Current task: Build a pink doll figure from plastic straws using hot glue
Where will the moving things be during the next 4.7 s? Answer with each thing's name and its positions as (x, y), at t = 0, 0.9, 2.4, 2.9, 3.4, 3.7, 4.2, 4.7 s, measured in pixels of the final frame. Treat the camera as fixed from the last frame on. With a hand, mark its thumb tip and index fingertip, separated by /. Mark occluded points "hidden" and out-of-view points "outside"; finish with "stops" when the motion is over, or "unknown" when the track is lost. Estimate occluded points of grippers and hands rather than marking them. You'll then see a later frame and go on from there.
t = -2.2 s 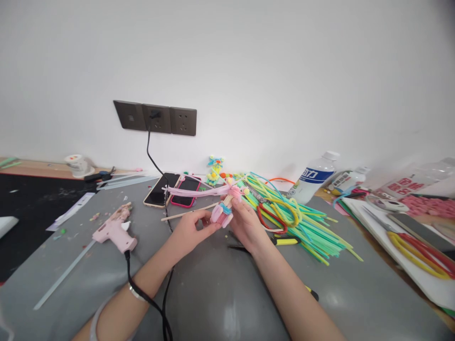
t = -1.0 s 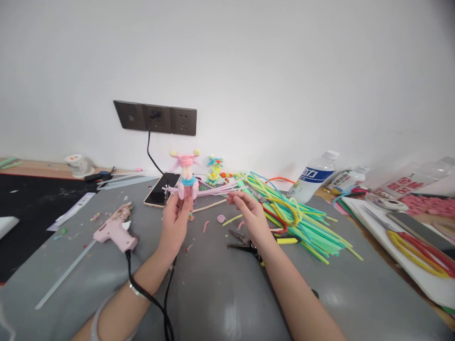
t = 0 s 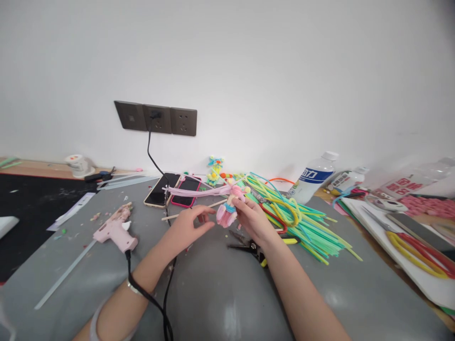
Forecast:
pink pipe-cleaner doll: (230, 207) (212, 232) stops
long cream pipe cleaner: (203, 207) (206, 206) (203, 188) (206, 197) stops
short cream pipe cleaner piece: hidden hidden hidden hidden hidden (217, 222) (218, 210) (217, 220)
left hand: (210, 220)/(214, 215) (188, 214)/(194, 212) (191, 202)/(197, 198) (196, 204)/(201, 203) (202, 208)/(205, 207) (216, 223)/(215, 220) (207, 213)/(207, 214) (215, 219)/(215, 216)
right hand: (232, 199)/(232, 207) (215, 217)/(215, 209) (242, 209)/(243, 209) (254, 217)/(253, 216) (248, 207)/(248, 210) (217, 222)/(216, 226) (230, 208)/(228, 213) (218, 218)/(215, 221)

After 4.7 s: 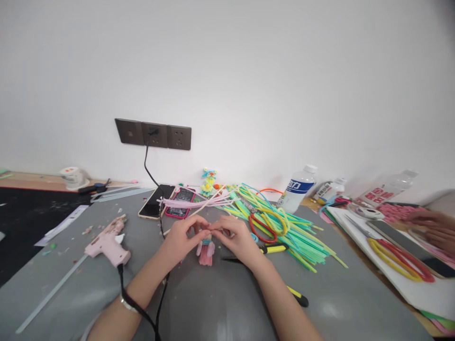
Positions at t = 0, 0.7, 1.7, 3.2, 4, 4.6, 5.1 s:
black and yellow pliers: (261, 259) (261, 259) (261, 259) (264, 267) (269, 275) (267, 259) (251, 275)
short cream pipe cleaner piece: (210, 230) (203, 234) (200, 240) (199, 214) (195, 210) (202, 219) (214, 231)
left hand: (208, 230)/(208, 227) (207, 227)/(209, 228) (206, 225)/(205, 229) (203, 218)/(200, 232) (199, 214)/(206, 219) (204, 220)/(212, 222) (213, 234)/(222, 238)
right hand: (212, 228)/(208, 231) (239, 184)/(239, 186) (231, 224)/(227, 221) (263, 281)/(273, 291) (259, 274)/(268, 271) (251, 261)/(254, 252) (240, 280)/(250, 277)

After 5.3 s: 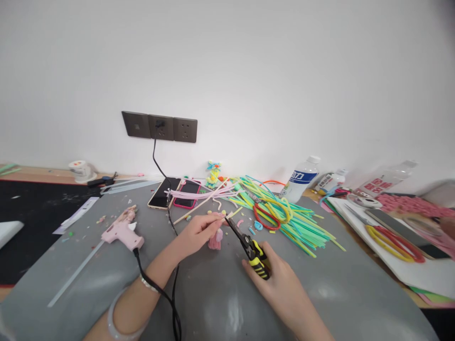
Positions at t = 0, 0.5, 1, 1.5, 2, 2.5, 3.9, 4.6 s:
black and yellow pliers: (255, 256) (250, 262) (251, 262) (251, 265) (251, 272) (253, 272) (258, 251) (255, 254)
short cream pipe cleaner piece: (224, 218) (222, 222) (224, 225) (225, 228) (229, 234) (229, 233) (199, 201) (206, 204)
left hand: (223, 220)/(224, 233) (221, 225)/(213, 241) (223, 228)/(217, 243) (223, 229)/(217, 245) (225, 235)/(220, 250) (226, 234)/(221, 249) (197, 201)/(203, 199) (204, 204)/(209, 203)
right hand: (245, 260)/(252, 258) (243, 266)/(246, 261) (242, 268)/(246, 264) (242, 270)/(244, 266) (244, 277)/(244, 273) (247, 278)/(246, 277) (251, 257)/(261, 242) (252, 214)/(251, 218)

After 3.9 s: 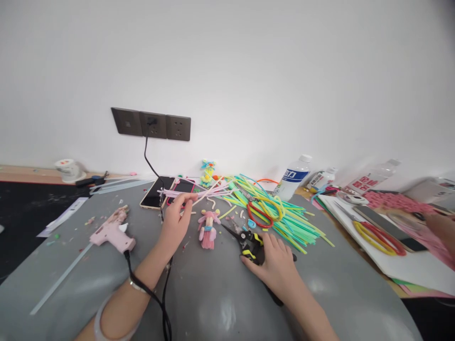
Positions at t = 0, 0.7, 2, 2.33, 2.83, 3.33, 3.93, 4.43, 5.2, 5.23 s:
black and yellow pliers: (251, 249) (248, 252) (252, 251) (266, 255) (246, 274) (240, 278) (236, 274) stops
short cream pipe cleaner piece: (192, 201) (199, 204) (218, 221) (221, 220) (222, 221) (222, 221) stops
left hand: (190, 201)/(196, 198) (197, 204)/(202, 203) (213, 221)/(215, 222) (215, 222)/(216, 221) (217, 224)/(213, 227) (216, 220)/(212, 224) (218, 225)/(216, 230) (217, 225)/(217, 228) (214, 217)/(219, 225) (215, 218)/(219, 227)
right hand: (245, 255)/(254, 240) (246, 213)/(245, 217) (256, 266)/(259, 237) (272, 272)/(275, 247) (243, 295)/(237, 275) (236, 296)/(231, 285) (230, 302)/(229, 287) (232, 299)/(233, 284) (237, 300)/(234, 282) (237, 300)/(234, 282)

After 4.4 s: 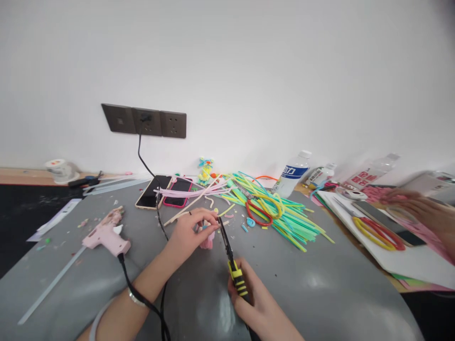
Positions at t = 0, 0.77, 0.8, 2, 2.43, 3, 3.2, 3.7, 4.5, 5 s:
black and yellow pliers: (236, 274) (238, 273) (238, 273) (248, 284) (278, 247) (265, 229) stops
short cream pipe cleaner piece: (218, 220) (216, 219) (216, 220) (223, 235) (217, 219) (215, 218) (214, 218) (217, 221) (217, 223) (216, 229)
left hand: (215, 224)/(215, 228) (212, 217)/(217, 225) (213, 218)/(217, 227) (220, 235)/(221, 243) (214, 219)/(217, 221) (213, 217)/(211, 221) (212, 217)/(211, 221) (218, 217)/(213, 226) (217, 221)/(213, 229) (217, 227)/(213, 236)
right hand: (232, 300)/(232, 285) (237, 301)/(233, 283) (237, 302)/(234, 283) (238, 312)/(239, 301) (278, 258)/(274, 238) (214, 220)/(210, 216) (214, 218)/(214, 220) (219, 222)/(220, 226) (219, 224)/(221, 227) (218, 229)/(219, 233)

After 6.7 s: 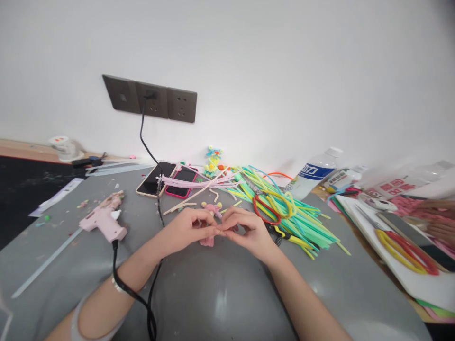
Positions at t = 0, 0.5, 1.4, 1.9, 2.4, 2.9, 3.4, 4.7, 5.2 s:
short cream pipe cleaner piece: (217, 229) (219, 225) (218, 216) (215, 211) (215, 212) (218, 221) (218, 219) (220, 223) (220, 223)
left hand: (223, 231)/(216, 240) (222, 225)/(218, 232) (217, 217)/(216, 223) (212, 212)/(214, 217) (213, 213)/(214, 217) (215, 222)/(215, 225) (215, 220)/(214, 225) (220, 221)/(216, 229) (221, 224)/(214, 232)
right hand: (220, 232)/(219, 234) (221, 227)/(222, 228) (227, 218)/(228, 220) (234, 217)/(228, 217) (230, 223)/(230, 225) (221, 221)/(219, 222) (221, 219)/(220, 221) (226, 221)/(218, 222) (224, 223)/(217, 216)

